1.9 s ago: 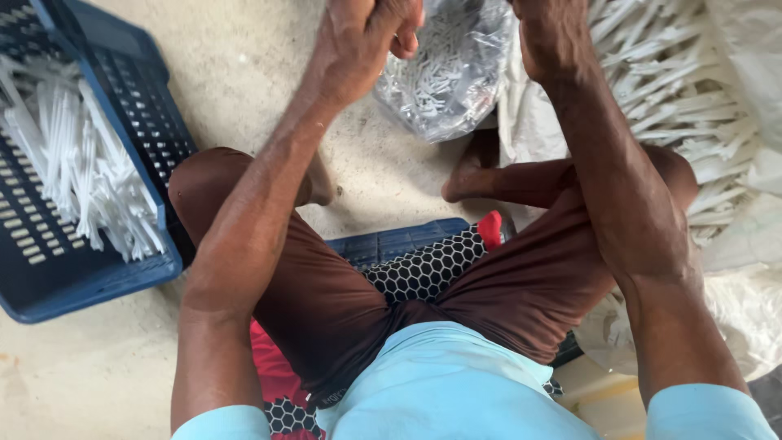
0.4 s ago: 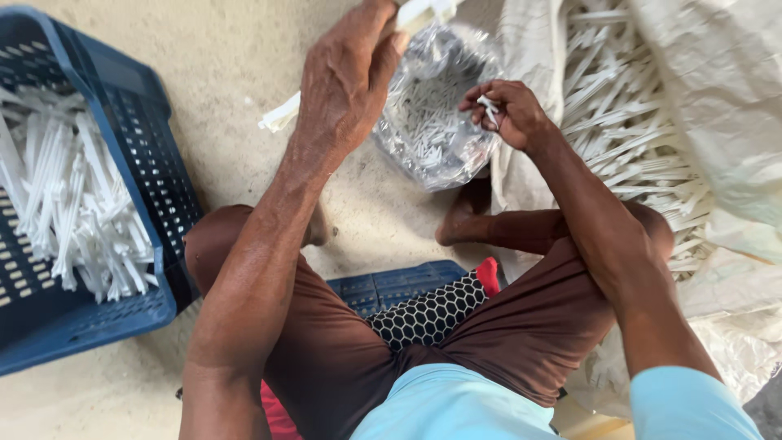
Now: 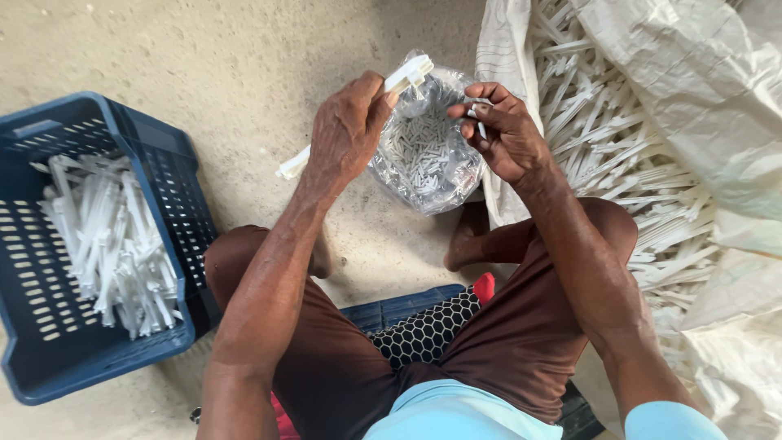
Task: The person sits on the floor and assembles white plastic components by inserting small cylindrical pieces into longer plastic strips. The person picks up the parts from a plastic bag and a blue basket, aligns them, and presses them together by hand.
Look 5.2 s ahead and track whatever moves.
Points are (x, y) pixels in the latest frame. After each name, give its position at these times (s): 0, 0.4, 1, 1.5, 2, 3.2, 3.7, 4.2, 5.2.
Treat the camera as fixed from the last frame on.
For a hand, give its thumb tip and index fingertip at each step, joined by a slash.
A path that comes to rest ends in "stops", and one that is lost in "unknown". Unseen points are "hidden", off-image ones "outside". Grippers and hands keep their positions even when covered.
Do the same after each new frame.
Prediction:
long white plastic strip: (354, 117) (362, 113) (369, 107) (369, 110) (375, 113) (367, 113) stops
small white plastic pin: (478, 104) (470, 90) (471, 83) (463, 79) (455, 77) (457, 85) (448, 94) (454, 91) hidden
left hand: (392, 93)/(378, 103) (396, 92)/(386, 104) (403, 86)/(392, 99) (404, 91)/(397, 97) (409, 99)/(406, 107) (415, 101)/(404, 116) stops
right hand: (480, 103)/(475, 96) (479, 78)/(463, 79) (479, 69)/(466, 65) (478, 64)/(478, 69) (460, 76)/(464, 71) (449, 85)/(457, 85) (450, 82)/(460, 96) (450, 91)/(457, 100) (457, 86)/(463, 103)

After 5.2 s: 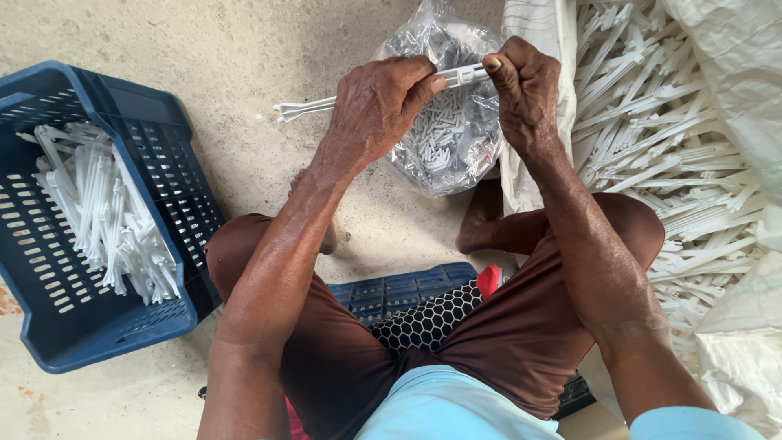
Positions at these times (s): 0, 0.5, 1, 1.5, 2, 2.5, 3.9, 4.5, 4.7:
left hand: (443, 85)/(425, 94) (439, 83)/(424, 89) (441, 82)/(425, 89) (440, 87)/(425, 82) (442, 86)/(423, 78) (442, 85)/(423, 87) stops

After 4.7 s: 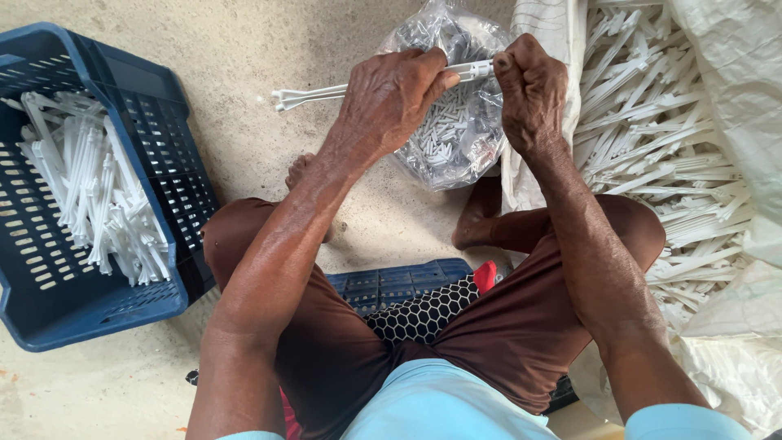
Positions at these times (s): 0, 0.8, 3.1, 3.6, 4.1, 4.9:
long white plastic strip: hidden hidden hidden hidden (637, 199) (380, 95)
right hand: (497, 53)/(507, 77) (509, 52)/(510, 82) (596, 210)/(593, 210) (541, 197)/(562, 188) (589, 229)/(588, 218) (401, 185)/(403, 171)

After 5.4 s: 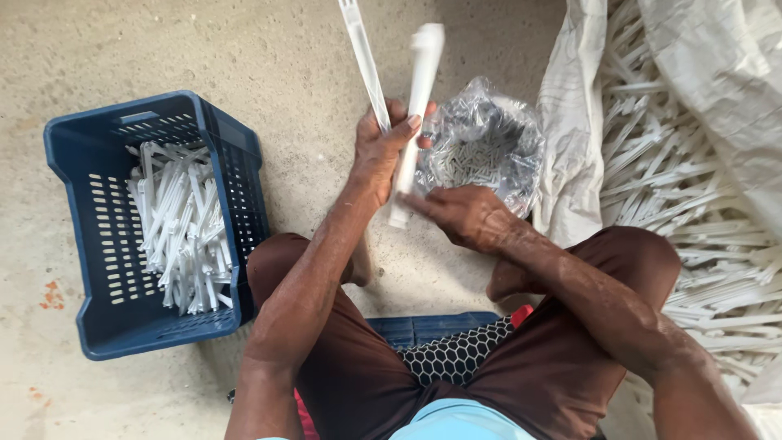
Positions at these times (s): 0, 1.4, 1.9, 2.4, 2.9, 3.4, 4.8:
long white plastic strip: (376, 98) (439, 143) (441, 148) stops
long white plastic strip: (413, 125) (432, 129) (434, 131) (436, 135) stops
small white plastic pin: hidden (536, 117) (517, 129) stops
left hand: (419, 116)/(406, 110) (448, 143)/(445, 136) (449, 149)/(444, 141) stops
right hand: (442, 206)/(426, 195) (542, 119)/(547, 115) (523, 128)/(527, 123) (522, 126)/(524, 136) (526, 127)/(525, 141) (534, 122)/(528, 147) (529, 130)/(530, 142)

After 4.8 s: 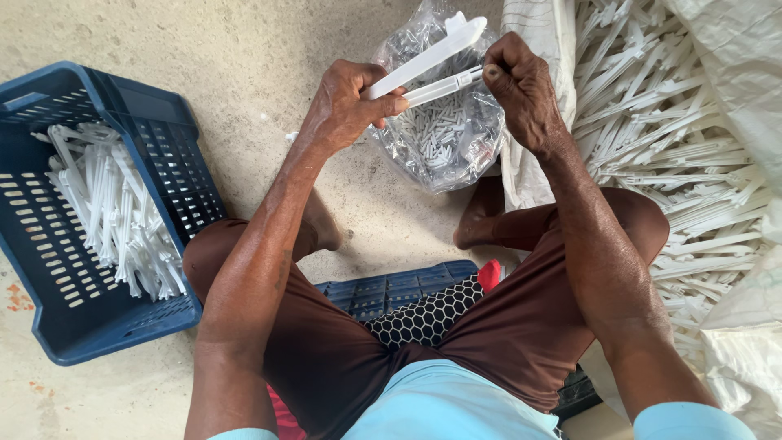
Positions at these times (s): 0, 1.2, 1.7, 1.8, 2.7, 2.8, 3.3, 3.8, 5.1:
right hand: (492, 69)/(496, 82) (489, 69)/(494, 87) (487, 64)/(498, 83) (482, 67)/(481, 83) (484, 66)/(493, 86) (483, 65)/(490, 93) (483, 63)/(483, 89) (480, 63)/(478, 82) (483, 58)/(476, 64)

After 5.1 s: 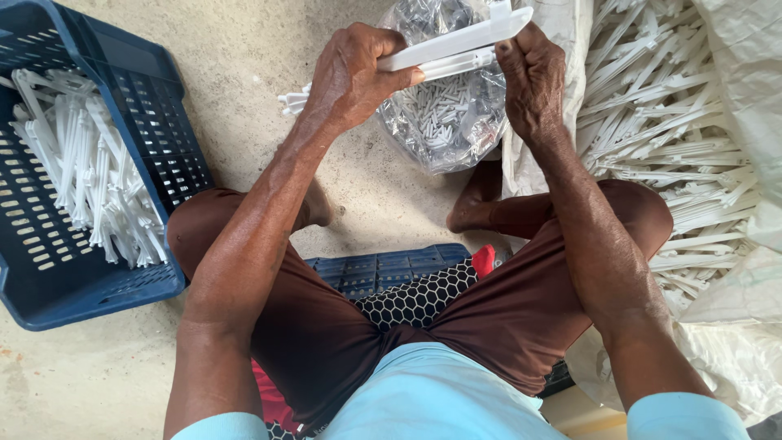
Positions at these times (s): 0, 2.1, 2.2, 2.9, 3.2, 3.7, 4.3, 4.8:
long white plastic strip: (409, 57) hidden hidden (401, 49) (398, 55) (399, 59) (396, 60) (391, 59)
small white plastic pin: hidden (516, 60) (501, 63) (529, 17) (506, 29) (499, 43) (499, 39) hidden
right hand: (507, 41)/(496, 48) (520, 40)/(526, 44) (508, 29)/(512, 38) (543, 20)/(551, 14) (519, 28)/(524, 21) (511, 35)/(513, 35) (518, 29)/(516, 38) (503, 31)/(510, 52)

